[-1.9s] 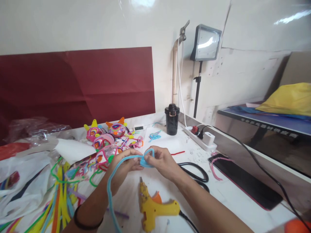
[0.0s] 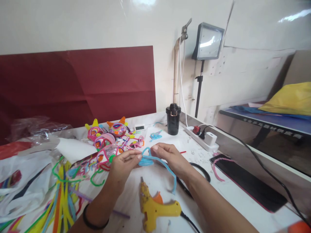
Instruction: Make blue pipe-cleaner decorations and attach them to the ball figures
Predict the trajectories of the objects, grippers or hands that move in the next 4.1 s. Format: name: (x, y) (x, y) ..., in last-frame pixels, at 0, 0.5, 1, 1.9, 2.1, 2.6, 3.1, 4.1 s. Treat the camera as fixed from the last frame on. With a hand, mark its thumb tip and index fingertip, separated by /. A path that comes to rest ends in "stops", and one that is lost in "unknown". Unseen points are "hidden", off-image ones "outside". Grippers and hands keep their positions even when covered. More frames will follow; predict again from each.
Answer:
light blue pipe cleaner: (146, 161) (146, 161) (147, 161) (145, 163) (144, 167) (141, 171) (144, 164) (142, 159)
left hand: (143, 155)/(141, 153) (144, 156)/(142, 153) (144, 157)/(142, 154) (144, 155)/(145, 162) (143, 155)/(143, 161) (143, 155)/(141, 163) (143, 157)/(140, 169) (145, 157)/(145, 162)
right hand: (152, 148)/(153, 156) (150, 155)/(156, 161) (150, 152)/(154, 161) (148, 155)/(151, 161) (146, 158)/(149, 165) (145, 163)/(146, 168) (146, 156)/(149, 163) (146, 154)/(149, 162)

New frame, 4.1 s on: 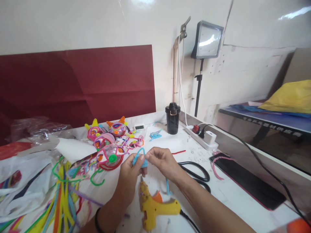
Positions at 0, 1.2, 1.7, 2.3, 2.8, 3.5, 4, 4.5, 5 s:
light blue pipe cleaner: (141, 159) (146, 168) (147, 170) (149, 174) (147, 169) (142, 160) (142, 160) (143, 161) (143, 162)
left hand: (144, 156)/(144, 162) (148, 163)/(145, 171) (152, 168)/(149, 174) (153, 172)/(149, 180) (151, 168)/(150, 171) (146, 158)/(143, 158) (145, 158)/(144, 158) (142, 158)/(146, 157) (142, 156)/(142, 158)
right hand: (145, 154)/(148, 162) (150, 168)/(151, 163) (151, 163)/(151, 162) (151, 162)/(149, 164) (149, 158)/(148, 155) (145, 161)/(146, 161) (144, 160)/(145, 161) (145, 157)/(146, 162) (146, 157)/(149, 165)

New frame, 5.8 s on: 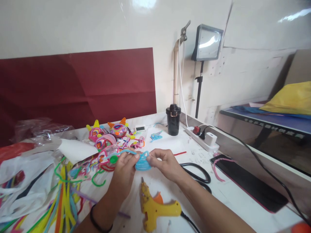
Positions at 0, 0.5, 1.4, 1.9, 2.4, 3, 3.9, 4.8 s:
light blue pipe cleaner: (143, 162) (143, 162) (143, 163) (144, 163) (143, 165) (143, 165) (142, 168) (142, 169)
left hand: (140, 154)/(137, 153) (140, 156)/(137, 154) (138, 158)/(140, 155) (141, 159)/(141, 160) (139, 160)/(140, 164) (139, 163)/(137, 170) (137, 166)/(139, 168) (139, 163)/(137, 163)
right hand: (147, 157)/(152, 164) (148, 156)/(152, 164) (148, 158)/(150, 163) (148, 159)/(150, 164) (147, 161)/(148, 166) (147, 163)/(147, 168) stops

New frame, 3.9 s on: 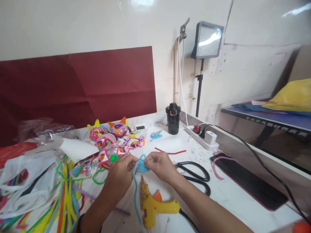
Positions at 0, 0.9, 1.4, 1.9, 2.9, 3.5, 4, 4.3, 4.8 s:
left hand: (136, 165)/(139, 166) (139, 162)/(137, 162) (141, 163)/(141, 162) (141, 162)/(141, 164) (140, 159)/(139, 162) (141, 160)/(140, 163) (143, 160)/(141, 164) (142, 159)/(141, 165) (143, 162)/(142, 168)

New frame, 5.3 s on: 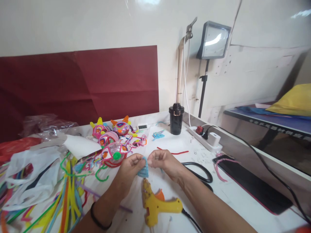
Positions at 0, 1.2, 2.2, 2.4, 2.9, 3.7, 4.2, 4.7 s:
light blue pipe cleaner: (144, 170) (144, 167) (148, 164) (147, 164) (148, 163) (148, 164) stops
right hand: (147, 164)/(149, 163) (143, 164)/(146, 163) (148, 157)/(151, 160) (149, 157)/(151, 160) (151, 157)/(154, 161) (151, 158)/(153, 161) stops

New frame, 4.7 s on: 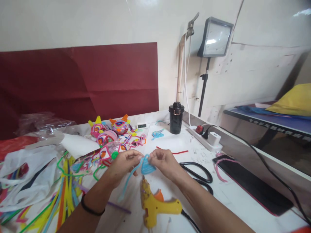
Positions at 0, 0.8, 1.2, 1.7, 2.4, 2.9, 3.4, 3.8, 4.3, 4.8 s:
light blue pipe cleaner: (147, 166) (148, 167) (146, 166) (146, 165) (145, 167) (147, 161) (148, 160) (144, 168) stops
left hand: (145, 157)/(144, 160) (146, 156)/(145, 162) (146, 155)/(145, 160) (144, 156)/(144, 162) (144, 156)/(143, 163) (145, 155)/(147, 160) (149, 158)/(150, 159) (143, 156)/(140, 169) stops
right hand: (149, 160)/(151, 161) (150, 160)/(151, 162) (150, 158)/(151, 161) (151, 158)/(152, 163) (150, 158)/(151, 163) (151, 153)/(155, 158) (151, 152)/(154, 158) (146, 159)/(148, 164) (146, 156)/(149, 162) (148, 157)/(149, 161)

